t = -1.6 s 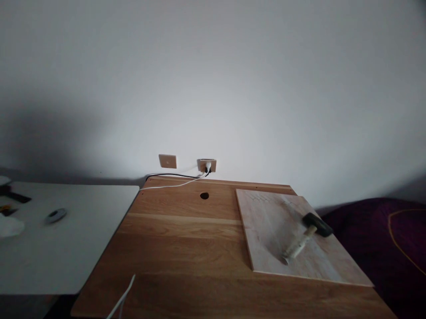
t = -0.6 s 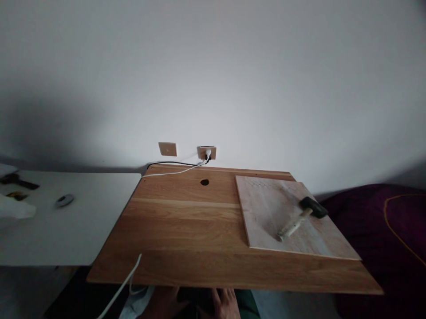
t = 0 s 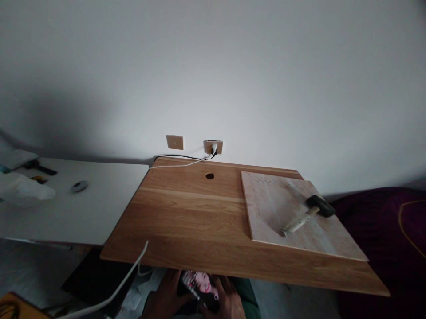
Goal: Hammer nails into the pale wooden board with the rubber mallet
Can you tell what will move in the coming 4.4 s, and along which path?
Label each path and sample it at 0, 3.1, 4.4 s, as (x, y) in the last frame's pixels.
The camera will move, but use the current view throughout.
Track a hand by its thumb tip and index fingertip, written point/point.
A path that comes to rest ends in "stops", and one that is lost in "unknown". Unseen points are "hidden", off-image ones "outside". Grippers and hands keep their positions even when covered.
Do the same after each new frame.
pale wooden board: (293, 211) (278, 205) (221, 225)
left hand: (187, 295)/(185, 265) (248, 225)/(248, 213) (194, 196)/(198, 189)
right hand: (207, 306)/(205, 273) (333, 242)/(332, 235) (252, 191)/(253, 196)

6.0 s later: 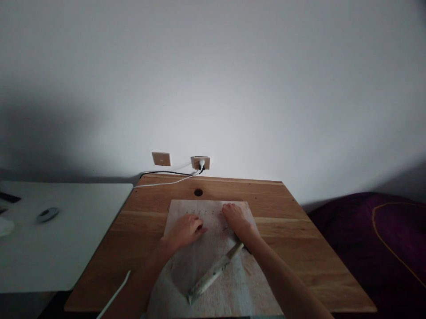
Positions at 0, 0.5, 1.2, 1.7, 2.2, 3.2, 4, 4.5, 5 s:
left hand: (204, 227)/(199, 231) (193, 212)/(201, 213) (205, 222)/(197, 228) (197, 212)/(202, 215) (202, 210)/(201, 212) (194, 226)/(196, 224) (218, 249)/(224, 225) (217, 242)/(231, 233) (176, 266)/(184, 244)
right hand: (220, 217)/(222, 211) (220, 221)/(219, 222) (216, 218)/(217, 210) (212, 217)/(216, 212) (209, 215)/(211, 209) (206, 213)/(206, 212) (236, 265)/(234, 255) (230, 259)/(225, 247) (267, 272)/(267, 254)

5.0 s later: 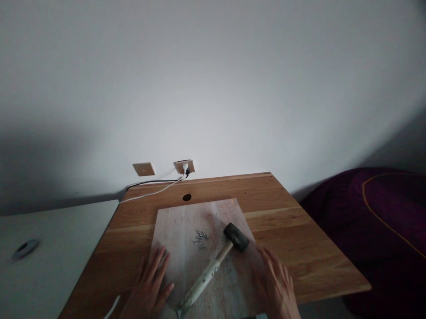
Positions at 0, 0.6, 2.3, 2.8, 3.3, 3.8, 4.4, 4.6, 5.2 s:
pale wooden board: (203, 254) (176, 252) (150, 248) (186, 248) (203, 260) stops
black rubber mallet with pale handle: (216, 262) (216, 262) (216, 262) (216, 262) (216, 262) (216, 262) (250, 283) (252, 278) (235, 228)
left hand: (166, 280)/(170, 257) (128, 291)/(137, 271) unknown
right hand: (258, 270)/(257, 251) (218, 269)/(216, 258) (205, 273)/(191, 262) (239, 262)/(235, 250) (263, 283)/(259, 267) (217, 281)/(214, 265) (259, 304)/(246, 285) (264, 302)/(248, 291) (228, 240)/(235, 253)

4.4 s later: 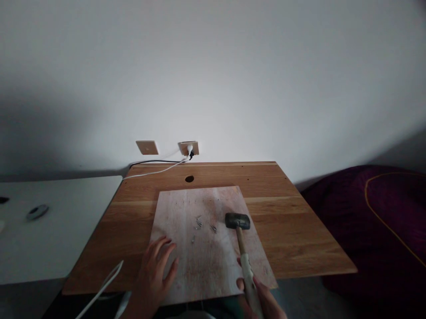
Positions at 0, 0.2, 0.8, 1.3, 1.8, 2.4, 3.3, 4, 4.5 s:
black rubber mallet with pale handle: (244, 257) (247, 253) (235, 209) (248, 121) (236, 229) (224, 205) (235, 209) (246, 212) (256, 206)
left hand: (173, 258)/(175, 246) (173, 257)/(176, 245) (158, 267)/(162, 255) unknown
right hand: (252, 275)/(241, 258) (259, 273)/(243, 263) (231, 217)/(236, 230) (222, 154)/(237, 135) (230, 172)/(203, 163) (223, 195)/(206, 183) (221, 203)/(225, 199) (238, 212)/(245, 223) unknown

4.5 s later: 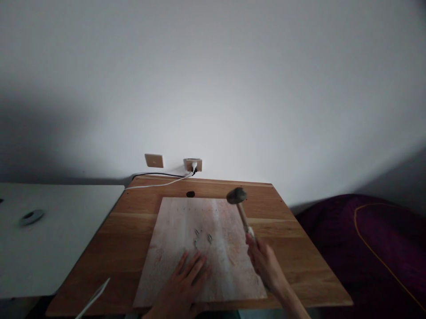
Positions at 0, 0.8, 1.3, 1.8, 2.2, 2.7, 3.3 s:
black rubber mallet with pale handle: (258, 229) (278, 220) (252, 236) (259, 236) (252, 243) (250, 243) (259, 245)
bunch of small metal nails: (201, 237) (204, 234) (209, 235) (211, 233) (212, 231) (214, 228) (222, 209)
left hand: (203, 310)/(212, 272) (212, 248)/(214, 251) (211, 245)/(213, 252) (209, 240)/(211, 244) (207, 241)/(212, 246) (213, 231)/(216, 231) (222, 211)/(226, 211)

